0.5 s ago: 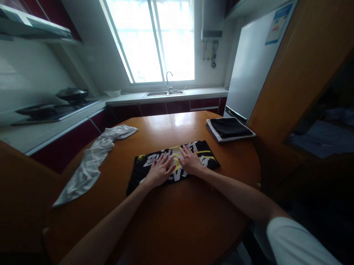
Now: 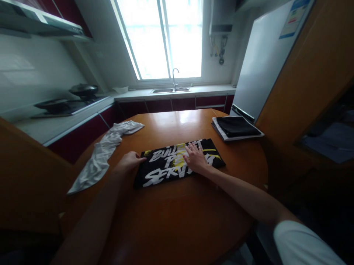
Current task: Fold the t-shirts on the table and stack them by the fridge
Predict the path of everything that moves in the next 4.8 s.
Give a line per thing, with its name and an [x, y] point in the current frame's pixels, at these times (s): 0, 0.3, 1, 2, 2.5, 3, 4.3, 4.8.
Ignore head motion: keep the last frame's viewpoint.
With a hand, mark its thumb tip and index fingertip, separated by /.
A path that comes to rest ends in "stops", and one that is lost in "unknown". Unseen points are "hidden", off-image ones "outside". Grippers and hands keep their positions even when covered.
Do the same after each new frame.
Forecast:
black printed t-shirt: [179, 162] [180, 161] [184, 160] [191, 156] [201, 153] stops
left hand: [147, 160]/[140, 161] [148, 162]/[138, 165] [168, 153]/[166, 147] [167, 151]/[170, 149] [190, 176]/[196, 162] [189, 175]/[197, 167] [193, 148]/[191, 141] [210, 178]/[219, 167]
right hand: [184, 156]/[185, 147] [182, 157]/[182, 152] [175, 154]/[171, 156] [193, 142]/[190, 141] unknown

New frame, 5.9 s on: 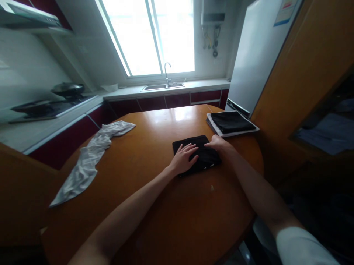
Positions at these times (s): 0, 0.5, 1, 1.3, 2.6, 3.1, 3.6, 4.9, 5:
black printed t-shirt: [198, 154] [200, 154] [197, 154] [198, 151] [246, 101] [234, 115] [233, 119] [231, 122] [231, 122]
left hand: [198, 157]/[200, 148] [193, 151]/[196, 147] [179, 141]/[183, 142] [175, 141]/[179, 141] [225, 114]/[225, 108] unknown
right hand: [204, 146]/[210, 147] [203, 145]/[208, 146] [204, 143]/[207, 142] [203, 136]/[202, 131] [257, 87]/[249, 84] [243, 107]/[238, 108] [240, 112]/[241, 111] [188, 134]/[187, 129] [183, 142]/[182, 137]

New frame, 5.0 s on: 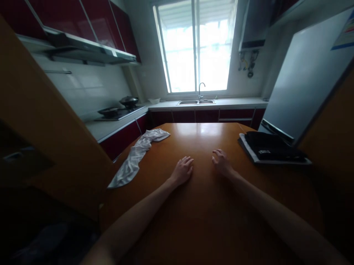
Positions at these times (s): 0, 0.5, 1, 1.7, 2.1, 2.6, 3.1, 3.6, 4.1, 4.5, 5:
white t-shirt: [137, 152] [137, 152] [137, 152] [140, 153] [149, 155] [160, 155] [179, 160] [190, 154] [193, 159] stops
left hand: [192, 168]/[195, 161] [194, 169]/[195, 164] [182, 161]/[184, 158] [146, 157]/[142, 153] [173, 158]/[176, 150] [167, 158]/[167, 158] [174, 157]/[177, 153] [177, 160]/[177, 160] [179, 158]/[182, 158] [174, 160]/[176, 153] [177, 160]/[174, 156]
right hand: [214, 157]/[212, 152] [211, 164]/[210, 161] [211, 165]/[210, 162] [211, 165]/[210, 161] [211, 165]/[210, 161] [211, 164]/[209, 160] [196, 176]/[193, 175] [223, 153]/[222, 152] [218, 159]/[220, 158] [204, 167]/[201, 161] [200, 169]/[203, 173]

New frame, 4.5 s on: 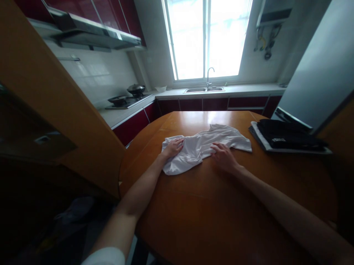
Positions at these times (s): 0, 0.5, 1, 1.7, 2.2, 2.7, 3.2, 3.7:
white t-shirt: [203, 145] [204, 144] [208, 149] [211, 152] [224, 156] [236, 159] [233, 170] [235, 169]
left hand: [182, 146]/[184, 140] [185, 146]/[183, 143] [193, 148]/[197, 145] [191, 147]/[193, 146] [191, 148]/[194, 145] [197, 179]/[201, 177] [196, 170]/[199, 164] [185, 155]/[185, 156]
right hand: [213, 153]/[210, 148] [209, 154]/[212, 159] [212, 158]/[209, 156] [238, 158]/[236, 160] [306, 175]/[302, 173] [286, 190]/[278, 185] [271, 209]/[273, 218] [268, 197]/[264, 199]

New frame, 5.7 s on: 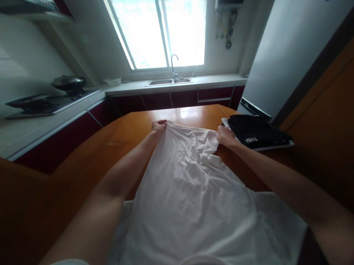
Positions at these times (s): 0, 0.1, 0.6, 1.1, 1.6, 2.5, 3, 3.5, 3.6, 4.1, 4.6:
white t-shirt: [191, 184] [191, 184] [187, 175] [188, 172] [189, 174] [184, 171] [187, 181] [187, 183] [187, 183] [188, 194] [184, 196]
left hand: [170, 124]/[167, 121] [161, 121]/[159, 118] [148, 122]/[147, 119] [151, 123]/[150, 121] [162, 126]/[160, 123] [152, 204]/[157, 187] [165, 258]/[174, 238] [160, 255]/[162, 256] [160, 257]/[163, 257] [154, 256]/[164, 243] [137, 224]/[141, 200]

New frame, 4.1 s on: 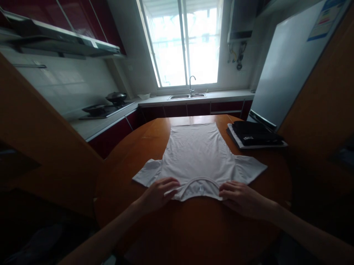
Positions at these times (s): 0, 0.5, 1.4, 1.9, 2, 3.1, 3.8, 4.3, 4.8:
white t-shirt: [197, 155] [195, 158] [195, 158] [193, 159] [192, 159] [193, 162] stops
left hand: [176, 189]/[181, 186] [163, 183]/[165, 171] [168, 167]/[169, 165] [171, 171]/[172, 166] [171, 171]/[172, 166] [174, 177]/[177, 165] [169, 162]/[167, 153] [173, 139]/[172, 134] [178, 131]/[176, 128]
right hand: [225, 198]/[221, 199] [234, 179]/[234, 168] [255, 163]/[253, 158] [263, 172]/[262, 167] [262, 173]/[261, 170] [232, 174]/[232, 162] [221, 162]/[221, 152] [210, 140]/[213, 135] [209, 129]/[211, 124]

